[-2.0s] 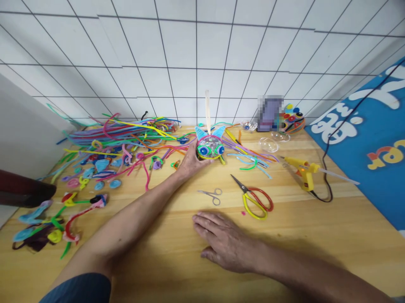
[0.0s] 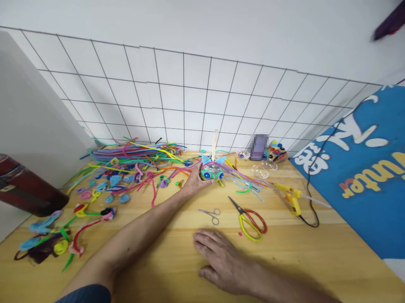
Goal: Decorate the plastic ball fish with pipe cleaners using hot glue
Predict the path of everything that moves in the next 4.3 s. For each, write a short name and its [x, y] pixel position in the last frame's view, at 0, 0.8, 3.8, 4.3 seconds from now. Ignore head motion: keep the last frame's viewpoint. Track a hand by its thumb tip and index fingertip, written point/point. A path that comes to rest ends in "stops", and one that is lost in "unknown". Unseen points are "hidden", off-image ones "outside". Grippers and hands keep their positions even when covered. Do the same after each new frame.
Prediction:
yellow hot glue gun: [292, 195] [292, 195] [228, 177] [225, 179]
right hand: [199, 277]/[191, 243] [195, 274]/[191, 245] [230, 187]/[229, 189] [230, 187]/[229, 186]

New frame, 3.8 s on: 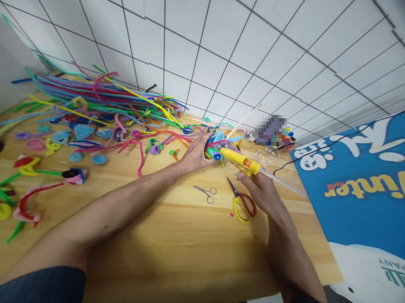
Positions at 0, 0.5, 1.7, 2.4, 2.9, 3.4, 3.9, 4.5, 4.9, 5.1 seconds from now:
yellow hot glue gun: [242, 162] [239, 164] [233, 166] stops
right hand: [238, 172]/[235, 172] [238, 173]/[236, 169] [234, 174]/[229, 161] stops

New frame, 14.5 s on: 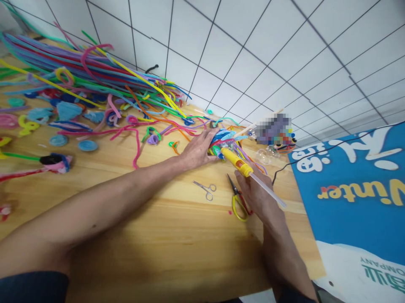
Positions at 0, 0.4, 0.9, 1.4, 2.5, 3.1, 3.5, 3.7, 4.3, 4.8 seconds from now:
yellow hot glue gun: [237, 162] [239, 161] [240, 160] [238, 161] [237, 161] [239, 160] [238, 160] [238, 161] [239, 160] [252, 160]
right hand: [237, 171]/[234, 167] [237, 170]/[236, 168] [237, 169]/[237, 169] [237, 170]/[236, 167] [236, 170]/[234, 168] [237, 170]/[236, 168] [236, 170]/[235, 168] [236, 170]/[236, 169] [236, 169]/[235, 168] [245, 168]/[246, 173]

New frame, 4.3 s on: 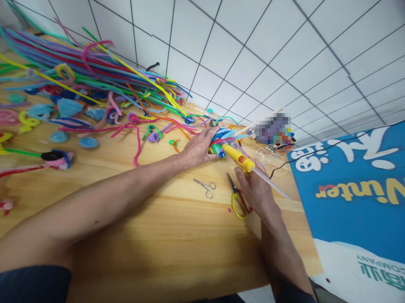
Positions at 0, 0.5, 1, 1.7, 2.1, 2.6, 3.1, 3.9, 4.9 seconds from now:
yellow hot glue gun: [239, 158] [251, 158] [299, 193] [285, 196] stops
short green pipe cleaner: hidden hidden [245, 172] [245, 172] [245, 172] [272, 164] [271, 164] [232, 143] [226, 141]
right hand: [236, 168]/[236, 166] [245, 166]/[246, 171] [292, 195]/[287, 193] [281, 203]/[284, 200] [259, 190]/[252, 184] [272, 163]/[265, 165] [272, 159]/[267, 157] [226, 141]/[224, 141] [226, 139]/[223, 142]

